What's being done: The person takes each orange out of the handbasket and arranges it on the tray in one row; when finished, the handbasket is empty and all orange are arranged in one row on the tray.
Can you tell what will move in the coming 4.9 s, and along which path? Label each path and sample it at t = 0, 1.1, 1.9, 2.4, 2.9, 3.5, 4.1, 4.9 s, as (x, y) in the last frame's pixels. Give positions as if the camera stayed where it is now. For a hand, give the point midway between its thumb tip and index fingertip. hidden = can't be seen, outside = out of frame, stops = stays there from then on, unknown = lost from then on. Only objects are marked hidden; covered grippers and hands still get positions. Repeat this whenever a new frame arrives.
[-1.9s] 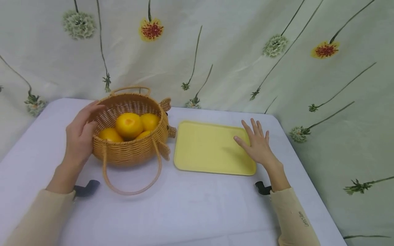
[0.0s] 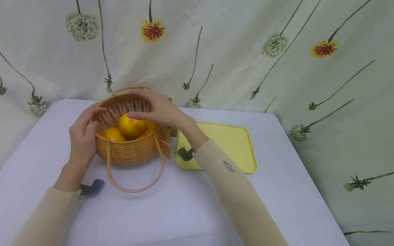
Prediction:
orange: (132, 125) (130, 124) (147, 103) (180, 102) (192, 115) (189, 125) (189, 128) (187, 128)
right hand: (123, 103) (119, 124) (138, 102) (172, 101) (183, 113) (180, 122) (178, 128) (177, 129)

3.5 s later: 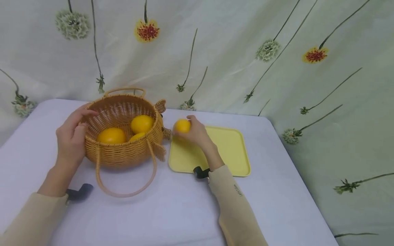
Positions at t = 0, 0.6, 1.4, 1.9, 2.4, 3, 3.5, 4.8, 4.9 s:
right hand: (174, 124) (172, 130) (171, 131) (173, 131) (178, 119) (152, 106) (124, 107) (98, 135) (97, 137)

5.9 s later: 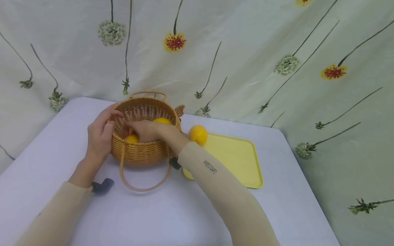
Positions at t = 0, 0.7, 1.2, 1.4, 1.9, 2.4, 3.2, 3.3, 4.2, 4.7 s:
orange: (132, 139) (131, 133) (139, 120) (147, 117) (188, 115) (215, 119) (218, 135) (218, 136) stops
right hand: (125, 137) (124, 133) (130, 121) (137, 118) (177, 114) (206, 118) (210, 129) (210, 131) (212, 129) (215, 124)

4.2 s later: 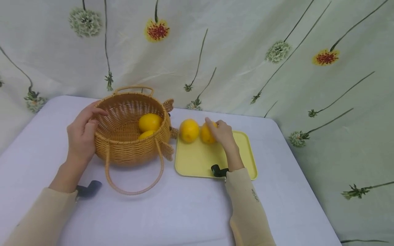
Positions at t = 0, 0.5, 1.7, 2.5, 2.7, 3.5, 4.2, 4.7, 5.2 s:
right hand: (203, 124) (206, 118) (205, 115) (200, 114) (198, 113) (172, 105) (143, 102) (132, 104) (128, 117)

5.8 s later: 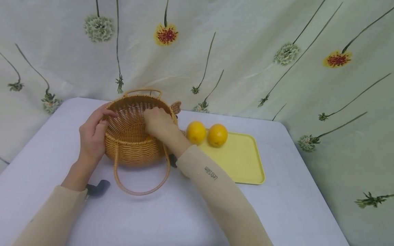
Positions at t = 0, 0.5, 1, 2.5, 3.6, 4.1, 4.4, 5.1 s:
orange: hidden (147, 127) (143, 128) (163, 111) (227, 114) (238, 123) (240, 129) (238, 136)
right hand: (142, 126) (142, 126) (139, 130) (157, 105) (220, 109) (231, 119) (234, 124) (232, 130)

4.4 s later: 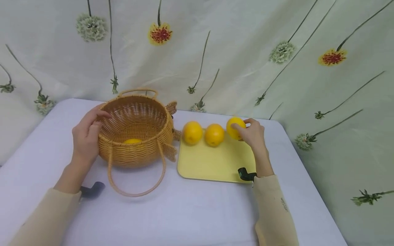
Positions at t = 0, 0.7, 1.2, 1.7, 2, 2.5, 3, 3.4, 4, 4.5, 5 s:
woven wicker handbasket: (135, 132) (134, 132) (133, 133) (129, 140) stops
orange: (236, 128) (234, 135) stops
left hand: (95, 118) (97, 118) (90, 115) (91, 118) (94, 114) (99, 111) (101, 113) stops
right hand: (230, 123) (228, 130) (228, 129) (228, 129) (227, 128) (228, 125) (216, 117) (188, 111) (145, 109) (126, 123) (109, 140)

